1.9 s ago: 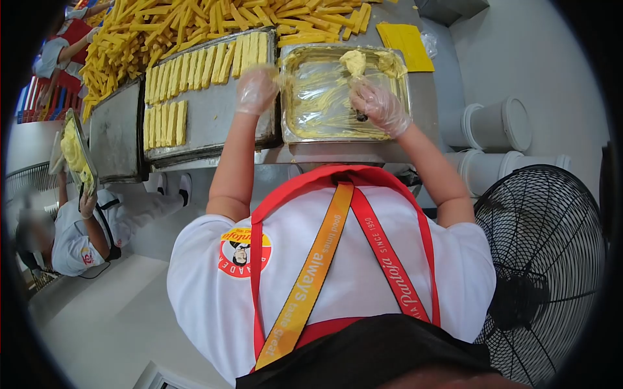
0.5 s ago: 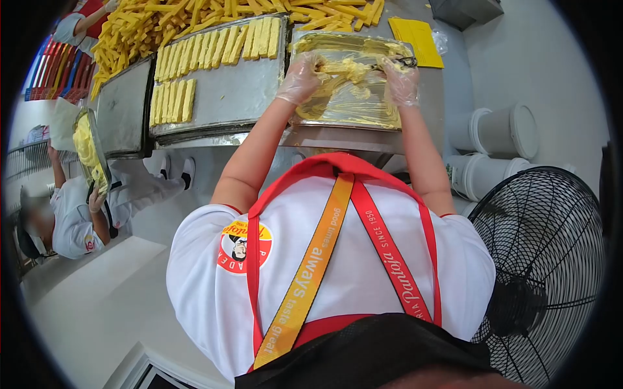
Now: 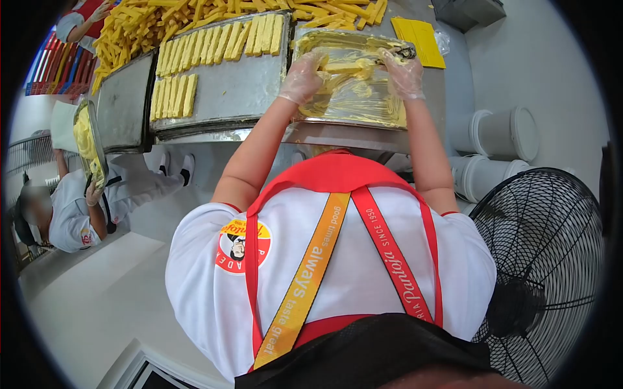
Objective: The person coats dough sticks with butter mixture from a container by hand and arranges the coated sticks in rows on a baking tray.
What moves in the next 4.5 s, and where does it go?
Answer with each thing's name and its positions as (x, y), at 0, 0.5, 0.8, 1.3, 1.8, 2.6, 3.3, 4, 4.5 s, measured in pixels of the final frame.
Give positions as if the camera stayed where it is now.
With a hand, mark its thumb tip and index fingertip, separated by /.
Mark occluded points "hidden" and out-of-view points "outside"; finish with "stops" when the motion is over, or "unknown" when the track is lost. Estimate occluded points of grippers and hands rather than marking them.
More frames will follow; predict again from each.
dark-handled butter spreader: (398, 55) (392, 63) (401, 58) (391, 51) (400, 67) (383, 54) (425, 58) (409, 56) (358, 62)
yellow dough stick: (343, 68) (340, 67) (342, 63) (339, 68) (198, 90) stops
left hand: (322, 71)/(323, 54) (325, 76)/(320, 68) (327, 74)/(330, 70) (321, 80)/(329, 73) (199, 108)/(194, 108) (259, 17)/(248, 4) outside (323, 59)/(330, 55) (326, 63)/(331, 44)
right hand: (382, 55)/(388, 51) (378, 63)/(381, 58) (384, 58)/(389, 51) (373, 49)/(374, 49) (385, 63)/(389, 58) (370, 57)/(376, 51) (409, 57)/(416, 53) (394, 53)/(398, 48) (346, 64)/(348, 57)

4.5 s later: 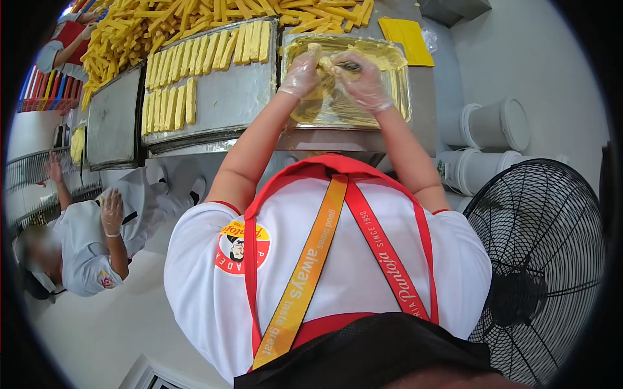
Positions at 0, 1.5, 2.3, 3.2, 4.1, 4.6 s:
dark-handled butter spreader: (349, 66) (383, 50) (391, 47) (367, 55) (377, 87) (359, 77)
yellow dough stick: (327, 67) (338, 68) (282, 67) (200, 97) stops
left hand: (316, 68)/(320, 49) (316, 72)/(312, 66) (270, 84)/(266, 80) (256, 95)/(248, 92) (288, 87)/(285, 77) (287, 57)/(276, 54)
right hand: (337, 69)/(338, 62) (370, 51)/(371, 48) (377, 55)/(384, 52) (352, 55)/(360, 51) (383, 85)/(380, 82) (361, 85)/(352, 75)

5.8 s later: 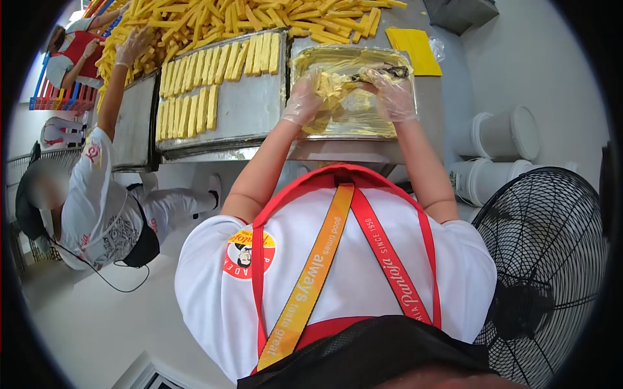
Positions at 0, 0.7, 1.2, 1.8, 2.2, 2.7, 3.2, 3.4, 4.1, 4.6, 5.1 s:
dark-handled butter spreader: (386, 73) (390, 73) (400, 82) (386, 81) (384, 82) (394, 75) (396, 82) (394, 77) (354, 68) (324, 68) (318, 66)
yellow dough stick: (339, 88) (338, 89) (333, 93) (339, 92) (339, 90) (340, 93) (255, 88) (220, 103) stops
left hand: (328, 93)/(323, 72) (321, 97)/(321, 85) (316, 97)/(313, 91) (320, 98)/(316, 91) (322, 99)/(320, 93) (324, 97)/(320, 92) (251, 106)/(245, 104) (220, 120)/(216, 122) (290, 108)/(284, 104) (295, 109)/(292, 104) (293, 109)/(290, 108)
right hand: (373, 74)/(379, 64) (370, 75)/(377, 69) (389, 82)/(396, 76) (369, 83)/(371, 78) (371, 84)/(373, 78) (376, 77)/(380, 73) (382, 82)/(388, 75) (379, 80)/(385, 72) (338, 74)/(342, 67) (311, 70)/(315, 62) (305, 70)/(311, 60)

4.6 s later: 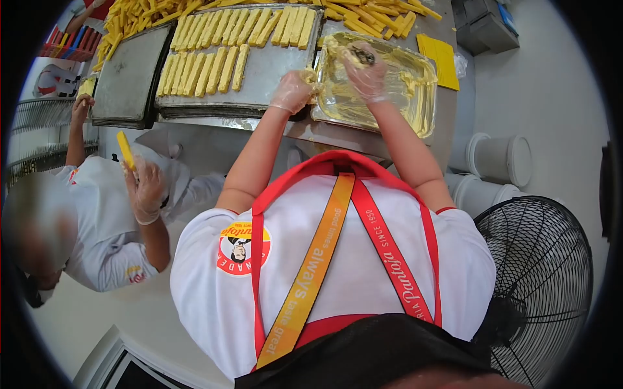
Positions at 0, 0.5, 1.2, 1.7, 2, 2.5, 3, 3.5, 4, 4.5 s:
dark-handled butter spreader: (361, 55) (353, 52) (353, 53) (334, 64) (403, 60) (416, 56) (343, 70) (372, 81) (342, 58) (391, 57)
right hand: (347, 54)/(353, 47) (340, 52)/(348, 44) (346, 56)/(348, 48) (329, 65)/(333, 56) (393, 61)/(401, 60) (402, 55)/(409, 54) (331, 75)/(337, 67) (348, 99)/(346, 93) (339, 60)/(337, 53) (384, 54)/(391, 52)

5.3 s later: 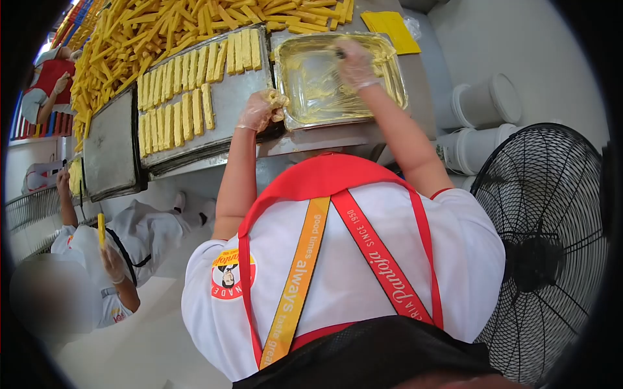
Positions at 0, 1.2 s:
right hand: (330, 53)/(334, 47) (337, 44)/(349, 43)

